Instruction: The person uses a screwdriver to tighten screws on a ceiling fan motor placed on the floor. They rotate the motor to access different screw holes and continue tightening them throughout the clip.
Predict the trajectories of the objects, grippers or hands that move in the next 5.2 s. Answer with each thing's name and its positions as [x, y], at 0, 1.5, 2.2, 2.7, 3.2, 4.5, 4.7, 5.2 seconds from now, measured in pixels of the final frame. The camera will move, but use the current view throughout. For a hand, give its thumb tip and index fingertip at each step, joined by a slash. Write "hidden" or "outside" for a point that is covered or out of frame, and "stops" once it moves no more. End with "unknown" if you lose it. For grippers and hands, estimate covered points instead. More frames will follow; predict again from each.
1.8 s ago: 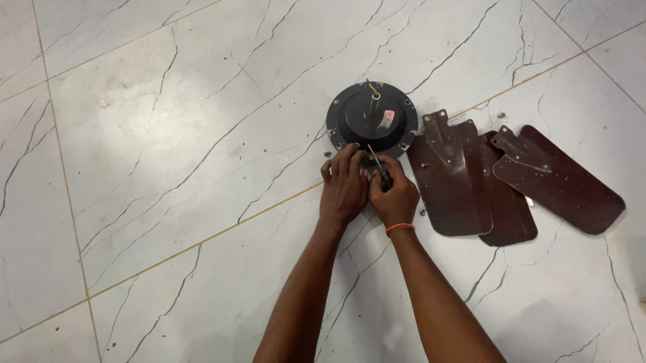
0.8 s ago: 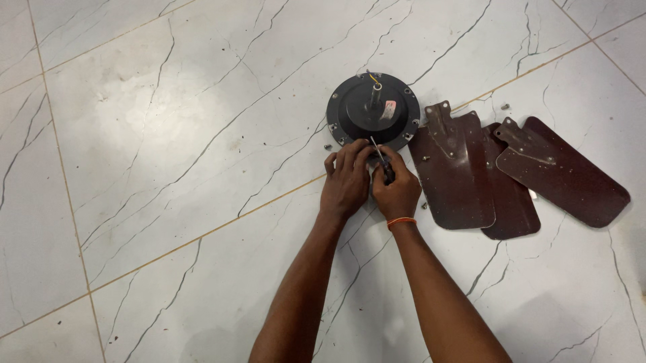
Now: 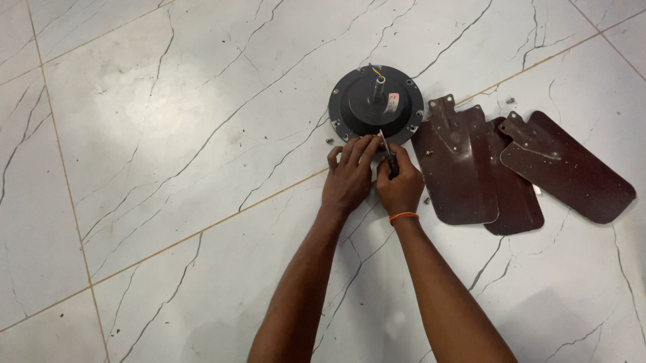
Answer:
small screwdriver with red cap: [389, 153] [405, 146] [405, 147] [404, 147] [405, 149] [411, 144] [401, 155] [401, 155]
left hand: [363, 165]/[376, 138] [366, 164]/[366, 137] [361, 162]/[356, 134] [361, 161]/[356, 133] [365, 158]/[351, 121] [368, 142]/[354, 103] stops
right hand: [384, 161]/[386, 146] [397, 154]/[405, 137] [399, 155]/[406, 138] [398, 153]/[407, 134] [391, 157]/[409, 137] [402, 158]/[396, 146] [402, 169]/[401, 139] [397, 161]/[402, 146]

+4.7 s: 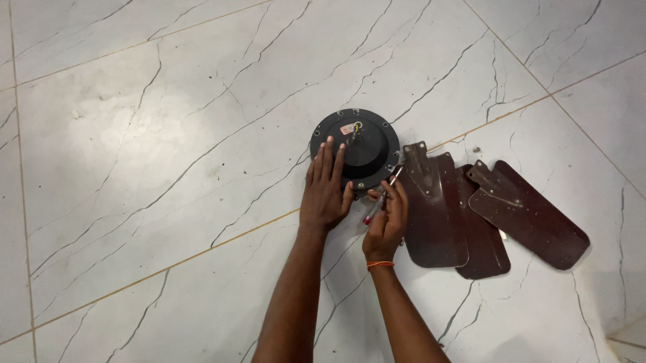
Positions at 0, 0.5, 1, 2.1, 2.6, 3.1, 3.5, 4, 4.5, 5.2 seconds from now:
small screwdriver with red cap: [383, 197] [382, 197] [385, 202] [391, 175] [390, 177] [379, 171] [372, 176] [366, 176] [364, 178] [369, 172]
right hand: [382, 210]/[383, 182] [378, 202]/[383, 189] [379, 201]/[390, 191] [381, 181]/[410, 152] [382, 183]/[409, 152] [371, 174]/[382, 155] [366, 172]/[372, 162] [368, 171]/[359, 153] [364, 175]/[363, 159] [377, 171]/[373, 159]

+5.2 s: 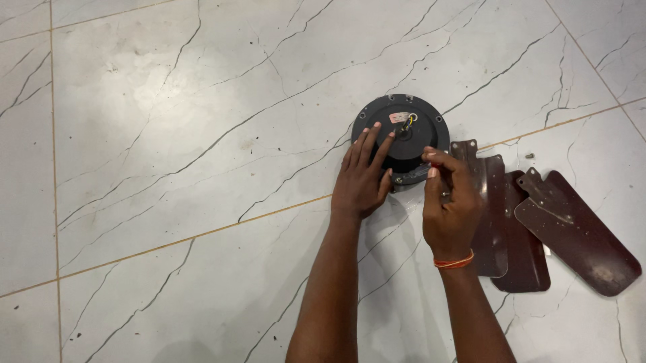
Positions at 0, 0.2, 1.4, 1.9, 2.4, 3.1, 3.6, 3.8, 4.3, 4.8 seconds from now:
right hand: [432, 167]/[430, 153] [419, 167]/[428, 158] [428, 165]/[427, 152] [426, 165]/[427, 148] [416, 168]/[427, 153] [427, 165]/[433, 159] [412, 171]/[423, 161] [416, 164]/[422, 157] [423, 166]/[428, 150] [427, 165]/[426, 151]

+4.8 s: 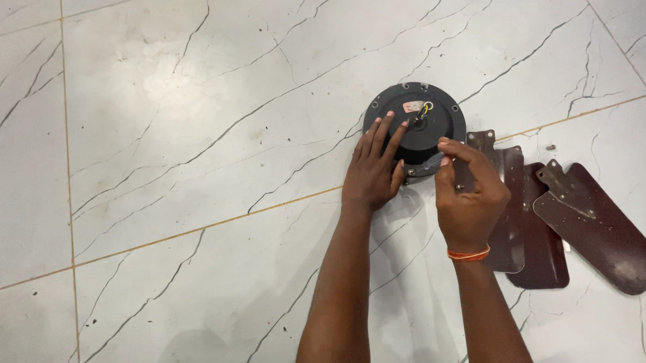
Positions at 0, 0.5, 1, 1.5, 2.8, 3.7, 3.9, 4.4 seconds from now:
small screwdriver with red cap: [433, 161] [437, 163] [438, 162] [450, 171] [431, 186] [438, 198] hidden hidden
right hand: [445, 155]/[444, 140] [446, 164]/[445, 141] [444, 157]/[447, 139] [457, 176]/[443, 164] [411, 175]/[416, 166] [424, 195]/[439, 183] [416, 190]/[432, 181] [412, 186]/[445, 170]

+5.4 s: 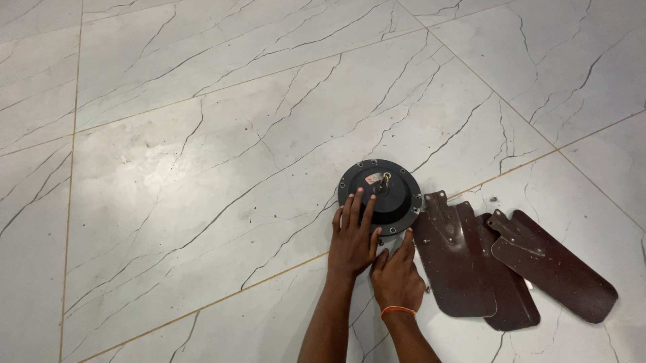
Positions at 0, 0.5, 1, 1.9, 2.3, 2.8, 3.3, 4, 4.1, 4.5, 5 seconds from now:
left hand: [379, 228]/[370, 196] [379, 233]/[375, 206] [379, 230]/[372, 201] [380, 226]/[363, 195] [378, 223]/[358, 194] [376, 221]/[355, 192] [375, 222]/[357, 193] [376, 224]/[360, 195] [374, 224]/[361, 196] [375, 224]/[360, 197] [372, 223]/[355, 197]
right hand: [386, 251]/[411, 231] [385, 249]/[412, 228] [386, 251]/[411, 230] [387, 250]/[409, 226] [386, 247]/[409, 221] [386, 248]/[409, 222] [388, 250]/[411, 225] [394, 260]/[388, 226] [396, 259]/[394, 225] stops

